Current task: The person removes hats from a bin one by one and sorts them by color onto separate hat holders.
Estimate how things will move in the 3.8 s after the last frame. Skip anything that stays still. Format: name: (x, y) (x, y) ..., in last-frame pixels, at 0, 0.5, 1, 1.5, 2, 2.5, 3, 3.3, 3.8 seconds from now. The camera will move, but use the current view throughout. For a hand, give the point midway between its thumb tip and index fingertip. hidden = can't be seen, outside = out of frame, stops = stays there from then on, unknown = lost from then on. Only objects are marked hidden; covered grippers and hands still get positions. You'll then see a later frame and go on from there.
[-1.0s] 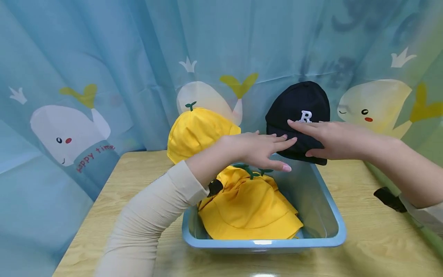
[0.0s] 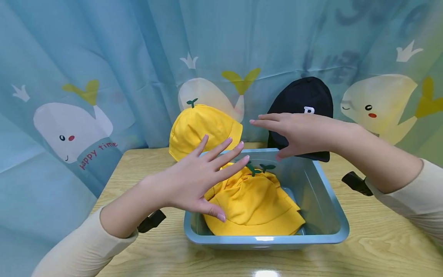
yellow bucket hat with green sprout: (253, 202) (253, 202) (253, 202) (252, 204) (253, 206) (250, 193) (253, 180) (248, 170) (225, 157)
left hand: (238, 187) (213, 211) (213, 243) (213, 244) (213, 244) (213, 240) (212, 237) (209, 229) (190, 179)
right hand: (263, 142) (239, 158) (227, 184) (223, 197) (222, 204) (229, 185) (236, 164) (241, 153) (232, 139)

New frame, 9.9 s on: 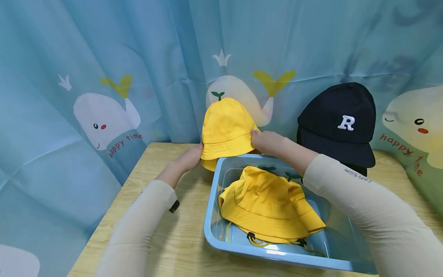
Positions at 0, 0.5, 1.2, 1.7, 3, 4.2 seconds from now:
yellow bucket hat with green sprout: (269, 203) (269, 203) (269, 203) (269, 203) (277, 210) hidden
left hand: (205, 144) (200, 144) (208, 161) (233, 217) (240, 265) unknown
right hand: (256, 138) (259, 138) (249, 140) (243, 165) (243, 195) unknown

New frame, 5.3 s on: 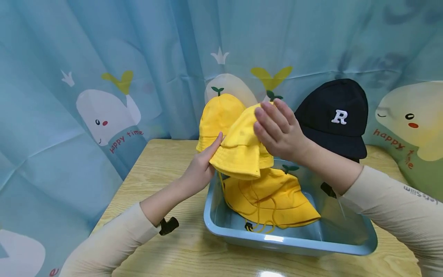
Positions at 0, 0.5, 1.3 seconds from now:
yellow bucket hat with green sprout: (244, 142) (230, 104) hidden
right hand: (251, 124) (229, 132) unknown

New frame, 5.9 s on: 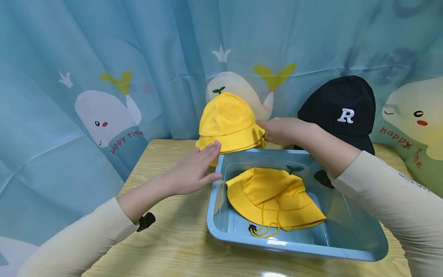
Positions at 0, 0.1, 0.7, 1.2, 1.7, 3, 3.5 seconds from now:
yellow bucket hat with green sprout: (273, 198) (273, 198) (273, 198) (273, 198) (273, 198) (288, 180) (287, 158)
left hand: (221, 160) (226, 168) (241, 236) unknown
right hand: (262, 129) (260, 131) (247, 155) (243, 181) (241, 183) (268, 152) (281, 127)

